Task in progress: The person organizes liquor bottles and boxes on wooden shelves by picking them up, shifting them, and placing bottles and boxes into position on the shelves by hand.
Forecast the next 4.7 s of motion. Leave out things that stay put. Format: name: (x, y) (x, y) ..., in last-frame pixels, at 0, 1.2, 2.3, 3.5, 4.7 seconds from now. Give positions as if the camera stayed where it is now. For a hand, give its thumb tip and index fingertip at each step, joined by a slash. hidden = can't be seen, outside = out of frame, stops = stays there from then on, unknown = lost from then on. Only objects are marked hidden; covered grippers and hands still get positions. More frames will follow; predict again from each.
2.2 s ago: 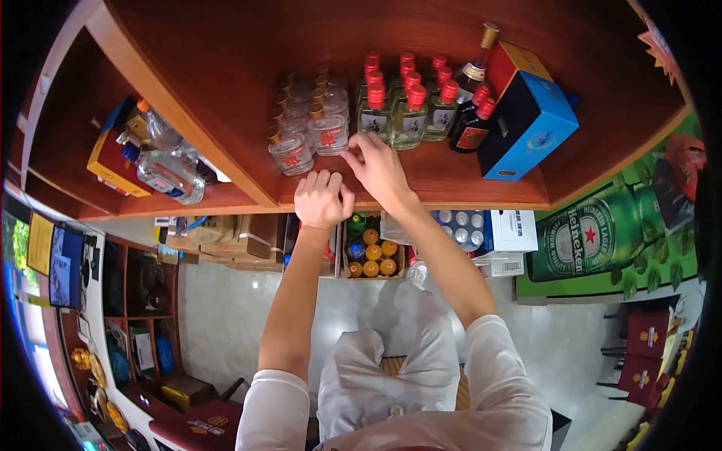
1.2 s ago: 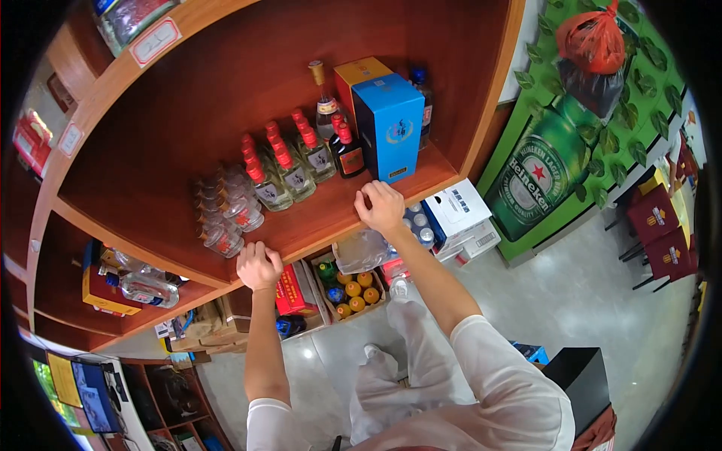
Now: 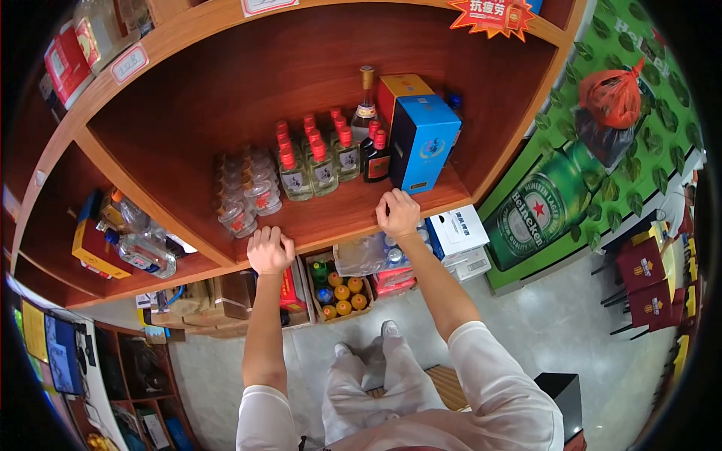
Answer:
small dark bottle with red cap: (377, 160) (368, 158) (274, 208) (260, 205) (260, 205)
small dark bottle with red cap: (368, 147) (368, 147) (368, 147) (369, 152) (298, 194)
right hand: (383, 199)/(387, 203) (371, 154)/(372, 125) (258, 202)/(261, 187) (369, 136)/(367, 123) (358, 114)/(368, 93)

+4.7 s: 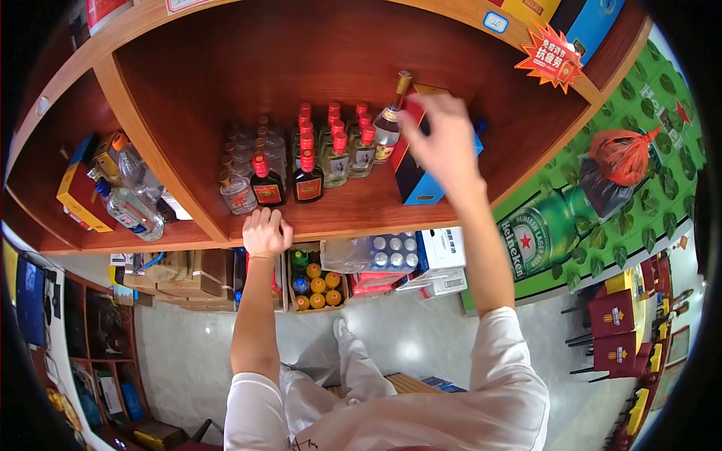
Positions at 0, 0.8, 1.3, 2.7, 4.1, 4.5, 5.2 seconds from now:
blue and black liquor box: (426, 178) (425, 184) (421, 200) (117, 348) (37, 205) (53, 199) (39, 195)
clear liquor bottle with blue cap: hidden hidden hidden (39, 216) hidden (49, 196) (38, 209)
left hand: (282, 221)/(277, 223) (282, 225)/(274, 226) (282, 226)/(273, 227) (199, 384)/(204, 384) (51, 212)/(57, 203) (55, 209)/(58, 200) (45, 221)/(46, 212)
right hand: (400, 118)/(413, 101) (442, 187)/(448, 123) (446, 211)/(453, 147) (133, 350)/(114, 322) (30, 209)/(28, 192) (47, 187)/(50, 171) (37, 205)/(38, 197)

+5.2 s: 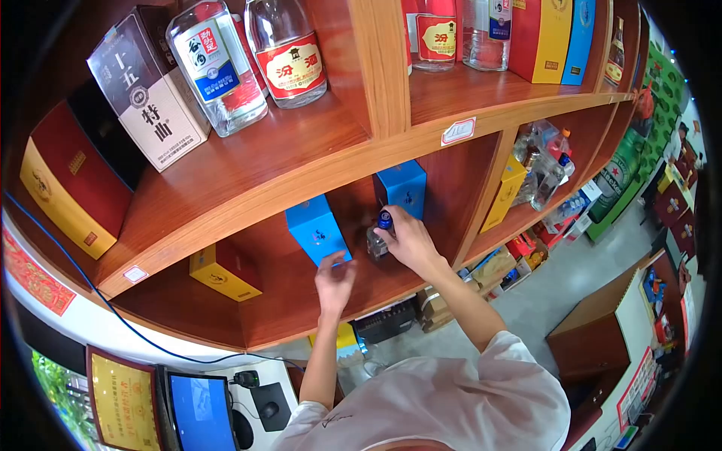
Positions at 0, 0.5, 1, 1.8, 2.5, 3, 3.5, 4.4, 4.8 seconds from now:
blue and black liquor box: (318, 230) (318, 230) (318, 230) (318, 230) (356, 205) stops
clear liquor bottle with blue cap: (379, 237) (384, 231) (386, 234) (388, 233) (389, 234) (391, 234) (395, 235) (388, 235) (389, 239)
left hand: (355, 265)/(343, 253) (402, 244)/(388, 226) (377, 189)/(375, 171) (317, 252)/(312, 245) (366, 242)/(359, 239) (381, 272)/(369, 257) stops

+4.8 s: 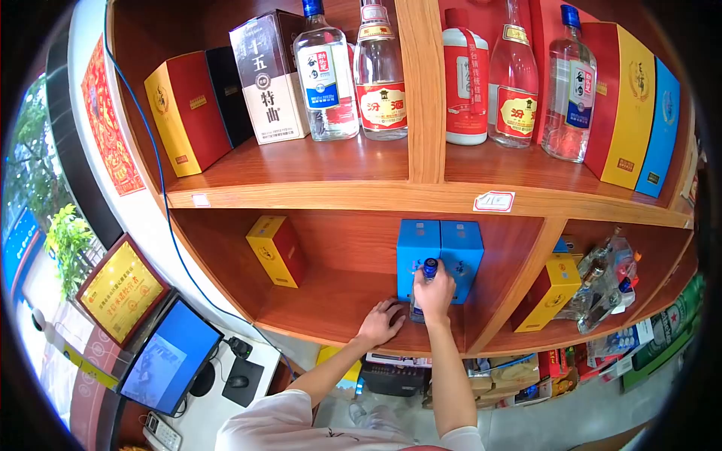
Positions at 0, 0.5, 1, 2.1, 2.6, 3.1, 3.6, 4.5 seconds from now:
yellow and red liquor box: (186, 113) (186, 113) (186, 113) (186, 113) (165, 127) (151, 147) (230, 349) (308, 257)
left hand: (404, 319)/(401, 306) (404, 319)/(402, 306) (401, 319)/(399, 307) (187, 92)/(164, 64) (136, 128)/(129, 91) (129, 178)/(116, 121) (186, 400)/(138, 334) (311, 259)/(326, 242)

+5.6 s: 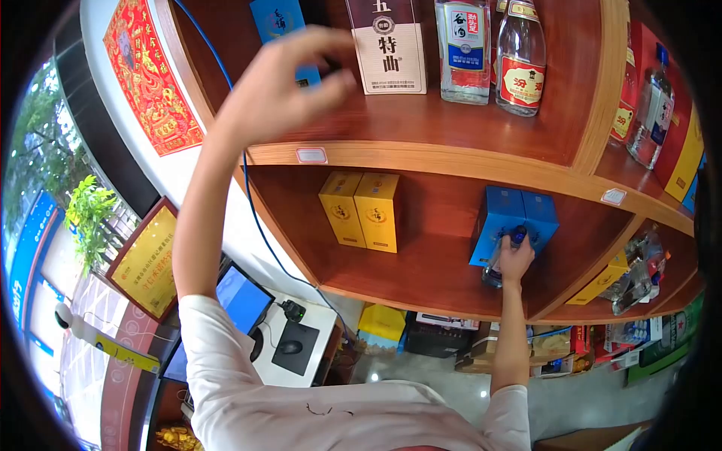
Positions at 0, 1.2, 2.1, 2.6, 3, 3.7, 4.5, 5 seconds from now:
blue and black liquor box: (285, 32) (294, 82) (454, 342) (452, 250) (457, 221) (460, 230) (462, 224) (462, 224)
left hand: (340, 89)/(351, 47) (245, 92)/(267, 27) (373, 375)/(386, 344) (443, 255)/(458, 221) (455, 211)/(446, 178) (464, 246)/(449, 222) (455, 288)/(450, 272) (449, 288)/(449, 285)

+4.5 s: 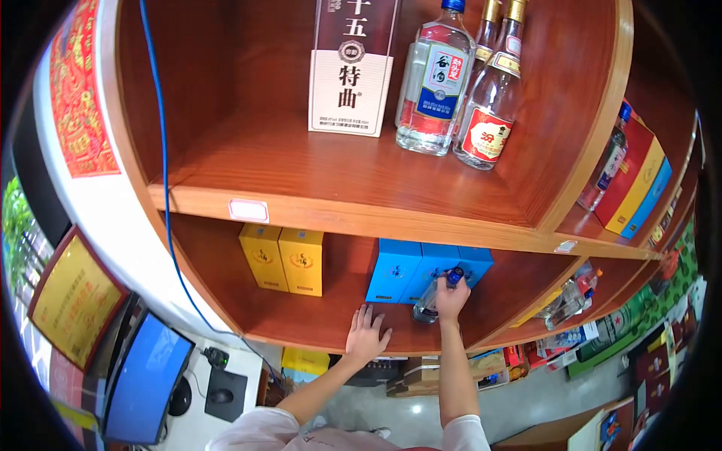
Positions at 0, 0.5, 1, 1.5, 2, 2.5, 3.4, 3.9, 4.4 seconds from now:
brown and cream liquor box: (352, 56) (352, 56) (352, 56) (356, 42) (323, 44) (242, 52) stops
clear liquor bottle with blue cap: (435, 81) (435, 81) (435, 81) (435, 81) (435, 81) (435, 81) (400, 75) (363, 66) (370, 68)
left hand: (389, 329)/(381, 313) (383, 331)/(382, 327) (385, 332)/(385, 330) (409, 133)/(416, 112) (359, 118)/(372, 90) (277, 114)/(278, 82) (418, 83)/(392, 69) (382, 69)/(360, 58) (381, 73)/(354, 52)

